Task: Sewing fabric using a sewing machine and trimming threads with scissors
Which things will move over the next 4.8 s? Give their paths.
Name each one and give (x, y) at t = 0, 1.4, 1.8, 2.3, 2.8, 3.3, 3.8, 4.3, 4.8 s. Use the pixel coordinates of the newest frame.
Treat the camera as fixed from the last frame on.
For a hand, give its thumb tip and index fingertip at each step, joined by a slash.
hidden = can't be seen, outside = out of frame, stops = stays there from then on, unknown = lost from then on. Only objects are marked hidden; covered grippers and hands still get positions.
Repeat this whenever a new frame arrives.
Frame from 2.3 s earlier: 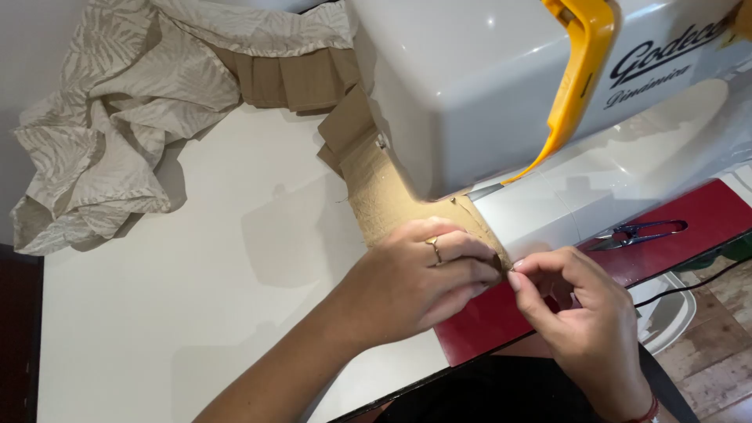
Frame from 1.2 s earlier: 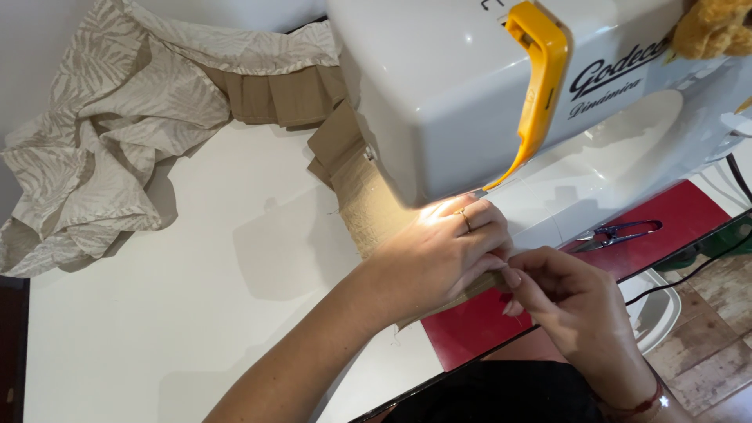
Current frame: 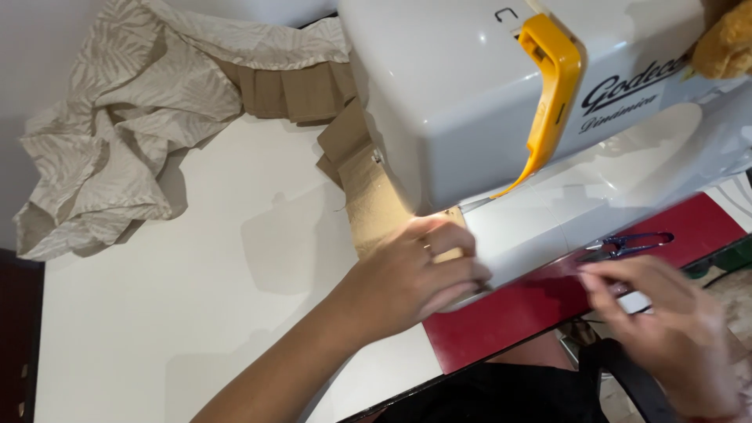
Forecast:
tan fabric strip: (378, 206) (392, 223) (386, 218) stops
dark blue thread snips: (627, 246) (550, 272) (528, 266) (530, 261) (553, 248) (518, 266) (516, 267) (516, 269) (518, 309)
left hand: (479, 279)/(484, 275) (459, 284)/(468, 248) (464, 278)/(463, 251) (457, 279)/(461, 252) (452, 284)/(461, 253) (456, 279)/(458, 255) (456, 281)/(457, 262) stops
right hand: (588, 274)/(589, 272) (543, 287)/(542, 264) (525, 283)/(527, 261) (522, 278)/(525, 260) (552, 261)/(545, 243) (531, 279)/(531, 258) (525, 278)/(525, 259) (525, 280)/(521, 265) (492, 283)/(479, 269)

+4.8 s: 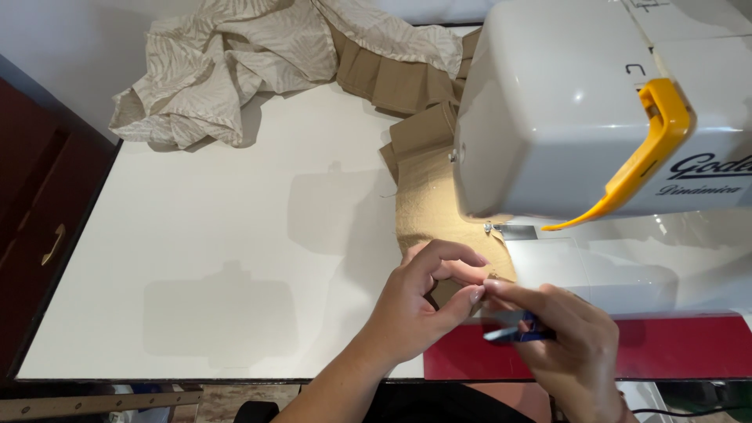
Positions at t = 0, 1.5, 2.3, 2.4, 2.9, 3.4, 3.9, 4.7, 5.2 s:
tan fabric strip: (430, 211) (434, 216) (433, 229) (432, 225) (430, 209) stops
dark blue thread snips: (521, 330) (663, 352) stops
left hand: (474, 289)/(479, 269) (460, 290)/(472, 271) (495, 323)/(500, 316) (490, 324)/(507, 312) (516, 291)/(483, 303) (490, 310)/(503, 307) (486, 318)/(495, 300) (488, 311)/(494, 304) (487, 313)/(495, 309)
right hand: (503, 304)/(497, 285) (511, 331)/(517, 335) (520, 316)/(532, 314) (522, 308)/(530, 316) (522, 304)/(530, 319) (517, 317)/(521, 320) (519, 313)/(508, 315) (506, 326)/(499, 332) (517, 326)/(501, 333)

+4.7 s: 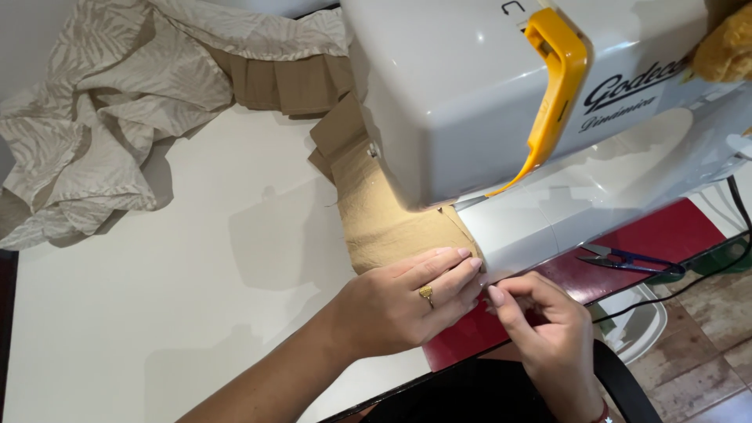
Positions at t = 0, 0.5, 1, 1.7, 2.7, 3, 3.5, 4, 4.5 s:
tan fabric strip: (382, 211) (385, 210) (382, 210) (386, 217) (373, 204) (372, 197) (374, 201) (386, 217) (385, 220)
left hand: (471, 290)/(475, 281) (471, 292)/(477, 286) (476, 289)/(471, 280) (476, 295)/(481, 289) (471, 259)/(450, 215) (475, 258)/(438, 211) (472, 262)/(449, 244) (460, 291)/(472, 287) (459, 289)/(474, 290)
right hand: (494, 292)/(489, 300) (504, 287)/(491, 299) (513, 284)/(513, 274) (500, 286)/(493, 280) (512, 283)/(492, 287) (515, 283)/(491, 289) (519, 279)/(494, 285) (502, 280)/(485, 281) (495, 276)/(485, 283)

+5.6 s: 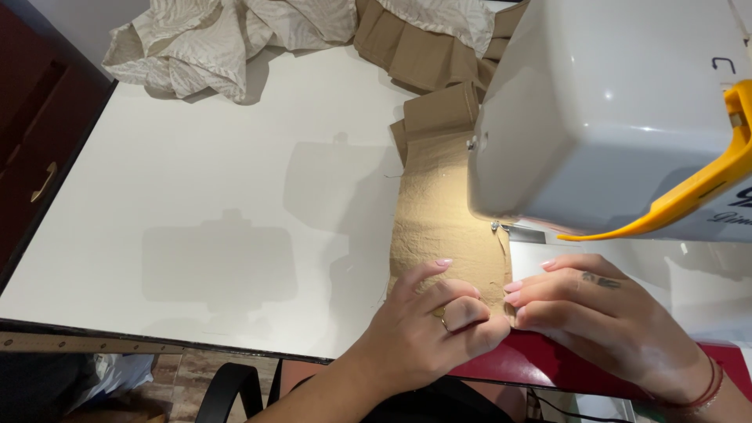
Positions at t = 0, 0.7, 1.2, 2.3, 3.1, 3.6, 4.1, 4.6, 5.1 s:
tan fabric strip: (439, 215) (441, 212) (442, 214) (440, 210) (441, 186) stops
left hand: (477, 303)/(497, 323) (494, 309)/(504, 315) (491, 306)/(505, 314) (489, 306)/(503, 319) (506, 298)/(489, 241) (511, 288)/(492, 234) (509, 287)/(489, 234) (514, 291)/(500, 240) (510, 289)/(497, 264)
right hand: (538, 321)/(519, 313) (530, 313)/(514, 317) (527, 315)/(514, 318) (510, 319)/(508, 317) (527, 322)/(514, 323) (524, 320)/(507, 327) (522, 319)/(508, 326) (523, 322)/(509, 328) (518, 318)/(506, 325)

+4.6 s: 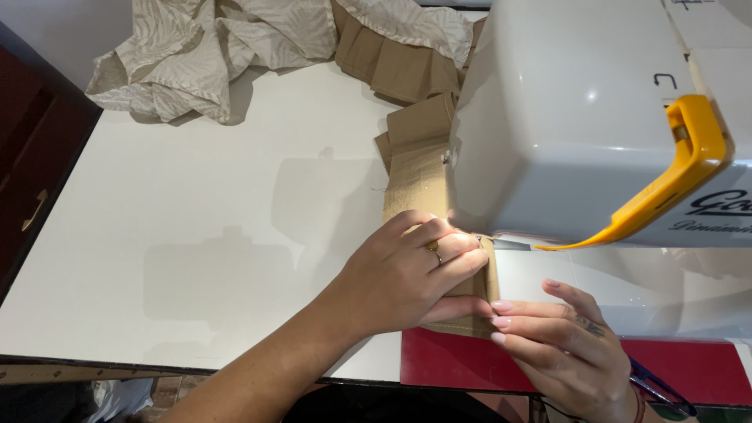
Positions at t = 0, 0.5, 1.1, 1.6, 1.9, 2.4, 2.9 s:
tan fabric strip: (417, 197) (417, 199) (416, 202) (417, 189) (417, 189) (417, 190) (420, 217)
left hand: (496, 303)/(479, 253) (492, 301)/(478, 276) (485, 308)/(487, 286) (475, 301)/(479, 259) (482, 313)/(484, 243) (479, 300)/(474, 244) (480, 340)/(504, 305)
right hand: (509, 333)/(495, 339) (504, 328)/(492, 337) (508, 330)/(490, 338) (519, 349)/(487, 344) (500, 385)/(488, 346) (521, 346)/(488, 341) (510, 374)/(500, 343)

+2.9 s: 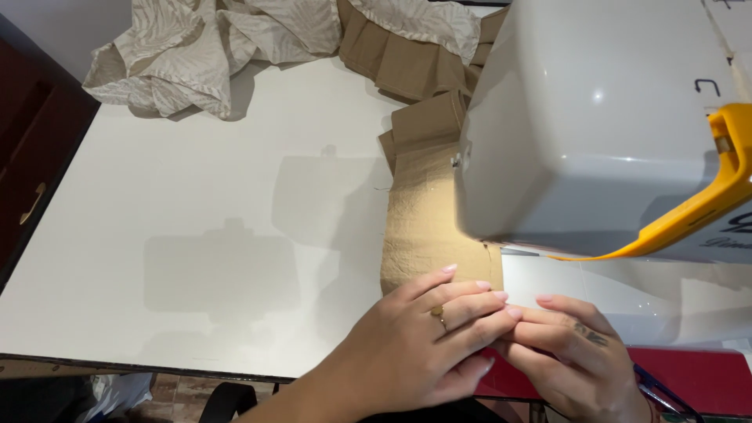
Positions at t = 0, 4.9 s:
tan fabric strip: (425, 221) (428, 260)

